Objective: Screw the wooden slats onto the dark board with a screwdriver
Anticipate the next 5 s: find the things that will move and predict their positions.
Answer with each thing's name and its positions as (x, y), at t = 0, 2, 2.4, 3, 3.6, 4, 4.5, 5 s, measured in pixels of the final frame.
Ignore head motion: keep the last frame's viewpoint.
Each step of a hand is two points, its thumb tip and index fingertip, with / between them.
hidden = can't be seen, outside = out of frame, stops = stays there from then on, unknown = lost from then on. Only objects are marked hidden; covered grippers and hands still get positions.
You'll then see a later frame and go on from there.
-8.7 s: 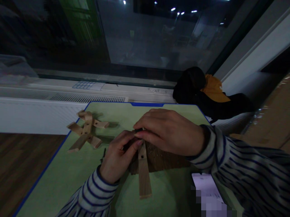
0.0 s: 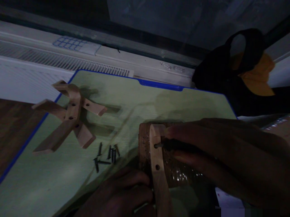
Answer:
small black screwdriver: (174, 145) (175, 145) (174, 145) (177, 142) (172, 142) (169, 152) (174, 151) (177, 142)
black screw: (157, 146) (158, 146) (158, 147) (161, 159) (165, 167) (166, 172) (168, 176) (169, 170)
right hand: (182, 155)/(170, 132) (186, 154)/(170, 129) (186, 156)/(170, 131) (174, 154)/(163, 128) (165, 159)/(159, 130) (167, 164)/(145, 134) (173, 162)/(150, 130) (178, 155)/(155, 118)

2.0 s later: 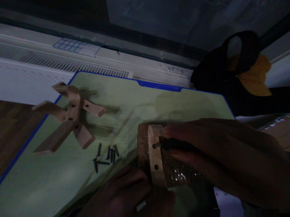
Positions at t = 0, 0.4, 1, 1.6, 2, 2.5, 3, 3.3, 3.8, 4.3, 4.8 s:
small black screwdriver: (172, 144) (171, 145) (174, 141) (169, 141) (165, 152) (170, 150) (174, 142) (175, 144) (174, 156) (176, 160) (170, 161)
black screw: (155, 146) (155, 146) (158, 158) (162, 166) (163, 171) (165, 174) (166, 169) (167, 171) (169, 173) (171, 176) (169, 170)
right hand: (183, 153)/(167, 129) (183, 155)/(167, 131) (170, 153)/(160, 128) (162, 158)/(156, 131) (164, 163)/(143, 134) (170, 161)/(147, 130) (174, 154)/(152, 118) (182, 154)/(158, 132) (183, 153)/(175, 138) (178, 155)/(177, 142) (174, 159)/(170, 145)

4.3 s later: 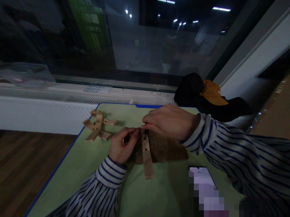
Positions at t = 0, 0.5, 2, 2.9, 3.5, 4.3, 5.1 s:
left hand: (137, 133)/(138, 132) (137, 149)/(138, 151) (139, 148)/(140, 147) (145, 137)/(142, 134) (146, 134)/(145, 138) (147, 133)/(145, 132) (146, 133)/(145, 132)
right hand: (144, 126)/(148, 126) (143, 128)/(145, 127) (141, 128)/(146, 125) (139, 128)/(143, 122) (143, 128)/(142, 130) (144, 124)/(137, 121) (145, 129)/(136, 127)

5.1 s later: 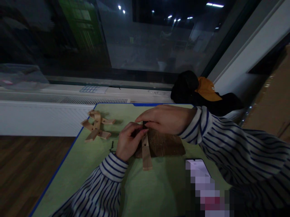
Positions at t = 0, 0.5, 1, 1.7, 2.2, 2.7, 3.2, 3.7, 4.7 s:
right hand: (145, 125)/(135, 124) (144, 124)/(146, 123) (146, 123)/(143, 125) (147, 121)/(139, 120) (143, 121)/(143, 122) (145, 122)/(143, 121) (144, 123)/(137, 117) (144, 121)/(145, 122) (142, 120)/(144, 119)

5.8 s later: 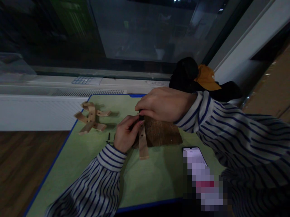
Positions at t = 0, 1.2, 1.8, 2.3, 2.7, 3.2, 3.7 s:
right hand: (142, 112)/(142, 113) (140, 113)/(134, 110) (139, 112)/(136, 109) (140, 114)/(136, 112) (141, 112)/(130, 110) (138, 115)/(130, 108) (138, 115)/(136, 113)

